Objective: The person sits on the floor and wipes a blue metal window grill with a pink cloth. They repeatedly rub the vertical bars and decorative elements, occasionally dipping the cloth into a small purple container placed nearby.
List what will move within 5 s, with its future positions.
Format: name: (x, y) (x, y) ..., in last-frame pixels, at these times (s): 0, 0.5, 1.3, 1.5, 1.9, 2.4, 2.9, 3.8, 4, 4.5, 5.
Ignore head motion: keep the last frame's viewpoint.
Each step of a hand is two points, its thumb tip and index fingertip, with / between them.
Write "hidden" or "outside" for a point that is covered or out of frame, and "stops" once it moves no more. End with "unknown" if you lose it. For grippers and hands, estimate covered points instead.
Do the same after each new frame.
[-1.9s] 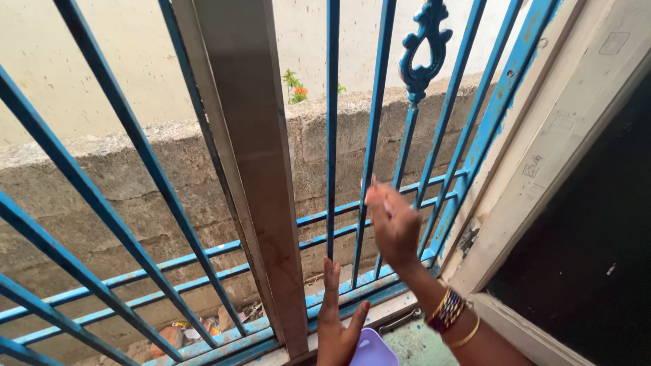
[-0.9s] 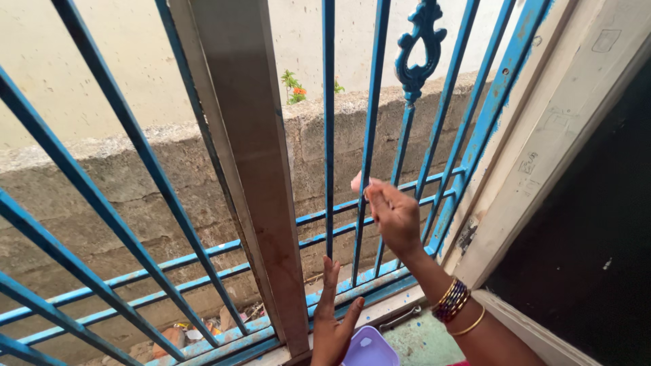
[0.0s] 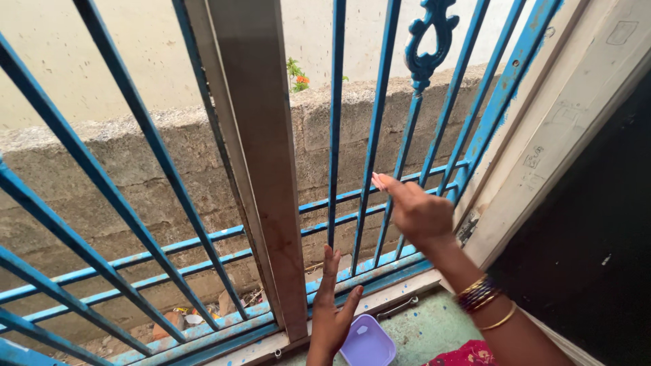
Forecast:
small pink cloth: (377, 181) (381, 182) (376, 182) (377, 180) (375, 181) (372, 203) (372, 207) (357, 211) (354, 211) (374, 202) (372, 205)
right hand: (397, 191)/(381, 174) (392, 188)/(382, 174) (389, 186)/(380, 178) (384, 183)/(379, 178) (381, 185)/(382, 182) (377, 210)/(376, 205) (379, 208)/(380, 208) (364, 211)/(356, 214) (362, 214)/(360, 212) (380, 204)/(377, 205) (373, 211)/(371, 202)

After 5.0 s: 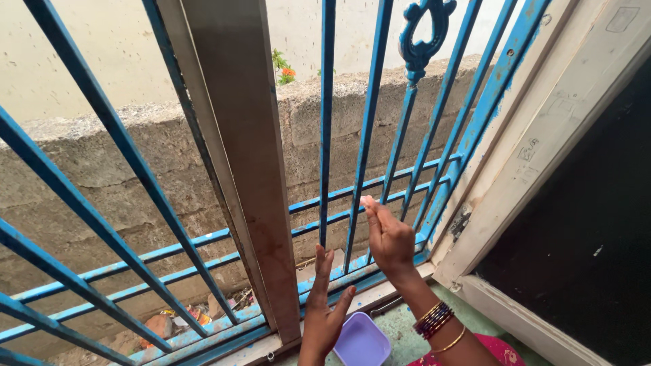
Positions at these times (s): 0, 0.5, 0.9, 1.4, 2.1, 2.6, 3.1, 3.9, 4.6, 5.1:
small pink cloth: (367, 201) (364, 208) (365, 210) (369, 207) (391, 207) (387, 195) (393, 170) (397, 143) (395, 139) (408, 123)
left hand: (353, 290)/(332, 252) (354, 289)/(333, 252) (353, 290)/(334, 253) (354, 290)/(334, 253) (361, 282)/(347, 253) (361, 281)/(349, 257) (357, 281)/(347, 263) (356, 279)/(348, 264) (355, 279)/(350, 266) (350, 285)/(349, 277)
right hand: (368, 208)/(367, 198) (366, 218)/(362, 202) (370, 219)/(366, 208) (373, 217)/(369, 202) (389, 195)/(399, 193) (392, 177)/(397, 163) (396, 160)/(395, 148) (393, 132)/(398, 126) (393, 139)/(393, 133) (401, 133)/(405, 131)

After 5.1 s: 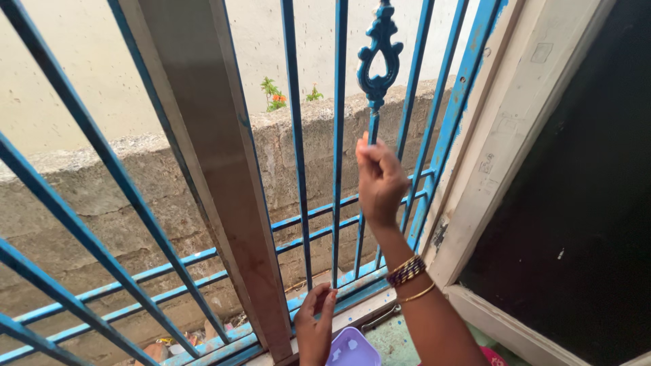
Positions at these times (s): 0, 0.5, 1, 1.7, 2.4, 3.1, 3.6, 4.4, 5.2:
small pink cloth: (364, 142) hidden hidden (364, 220) (361, 222) (369, 204) (370, 205) (365, 209) (366, 231)
left hand: (330, 295)/(329, 288) (342, 306)/(339, 298) (353, 306)/(350, 297) (364, 229)/(361, 217) (357, 223)/(352, 207) (379, 220)/(363, 206) (373, 216)/(363, 202) (372, 221)/(361, 209) (364, 226)/(360, 224)
right hand: (359, 152)/(362, 149) (359, 199)/(357, 196) (359, 239)/(356, 237) (398, 236)/(392, 219) (380, 243)/(373, 241) (395, 234)/(388, 233) (393, 236)/(388, 235) (385, 240)/(380, 239) (381, 241)/(377, 242)

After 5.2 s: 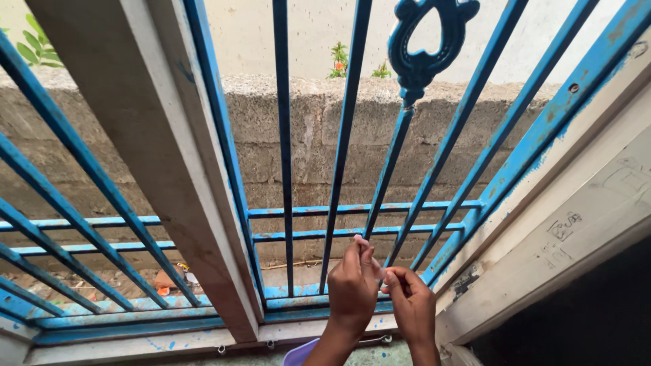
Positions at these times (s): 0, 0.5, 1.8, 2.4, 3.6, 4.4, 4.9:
small pink cloth: (370, 258) (356, 267) (361, 264) (361, 265) (357, 266) (348, 287) (346, 281)
left hand: (370, 252)/(367, 247) (357, 268)/(357, 270) (361, 266)/(360, 268) (363, 268)/(359, 259) (338, 304)/(314, 257) (332, 311)/(316, 259) (321, 313)/(316, 261)
right hand: (390, 274)/(386, 271) (389, 271)/(387, 268) (387, 274)/(384, 271) (391, 273)/(386, 273) (364, 246)/(363, 240) (352, 274)/(357, 267) (351, 273)/(356, 261)

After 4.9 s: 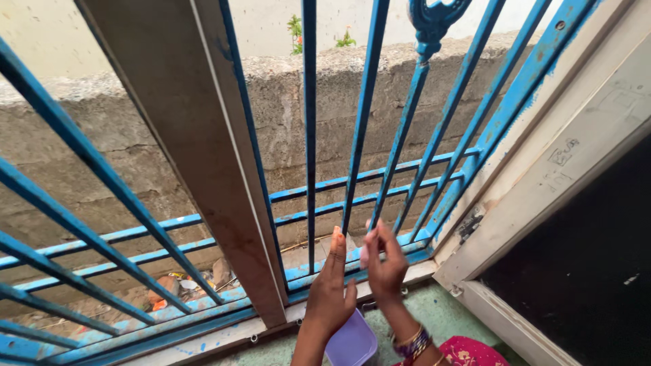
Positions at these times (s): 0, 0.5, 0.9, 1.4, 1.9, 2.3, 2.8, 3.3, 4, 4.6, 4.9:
small pink cloth: (366, 247) (368, 229) (374, 242) (370, 247) (374, 250) (365, 269) (371, 241) (368, 252) (390, 193) (384, 187) (390, 193)
left hand: (349, 281)/(337, 234) (346, 283)/(336, 233) (345, 281)/(339, 232) (347, 279)/(340, 233) (346, 283)/(341, 237) (346, 283)/(335, 239) (360, 285)/(336, 239) (365, 286)/(333, 236) (363, 290)/(335, 239) stops
right hand: (370, 240)/(371, 227) (376, 222)/(385, 206) (377, 226)/(383, 214) (374, 234)/(378, 221) (375, 241)/(377, 231) (367, 252)/(372, 242) (383, 228)/(385, 216) (372, 235)/(374, 225) (396, 179)/(403, 163) (400, 166)/(390, 154) (396, 186)/(382, 168)

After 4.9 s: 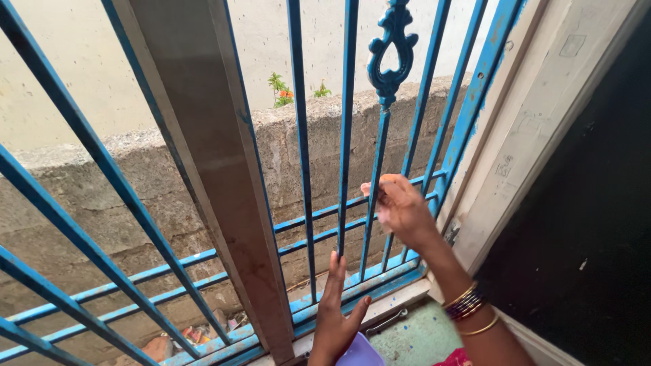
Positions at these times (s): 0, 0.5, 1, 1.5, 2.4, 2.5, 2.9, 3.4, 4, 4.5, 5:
small pink cloth: (378, 206) (372, 205) (375, 203) (377, 179) (382, 217) (383, 203) (366, 198) (364, 214) (362, 210) (365, 206) (390, 197)
left hand: (368, 298)/(341, 256) (369, 300)/(335, 254) (371, 305)/(350, 260) (372, 308)/(356, 264) (375, 310)/(359, 269) (375, 310)/(359, 269) (373, 308)/(358, 268) (373, 309)/(360, 270) (372, 302)/(363, 270) stops
right hand: (383, 201)/(369, 187) (380, 196)/(366, 184) (378, 189)/(389, 167) (381, 158)/(387, 148) (375, 206)/(382, 199) (379, 193)/(387, 184) (372, 216)/(363, 196) (383, 228)/(365, 212) (366, 227)/(363, 208) (376, 215)/(375, 201) (395, 202)/(395, 191)

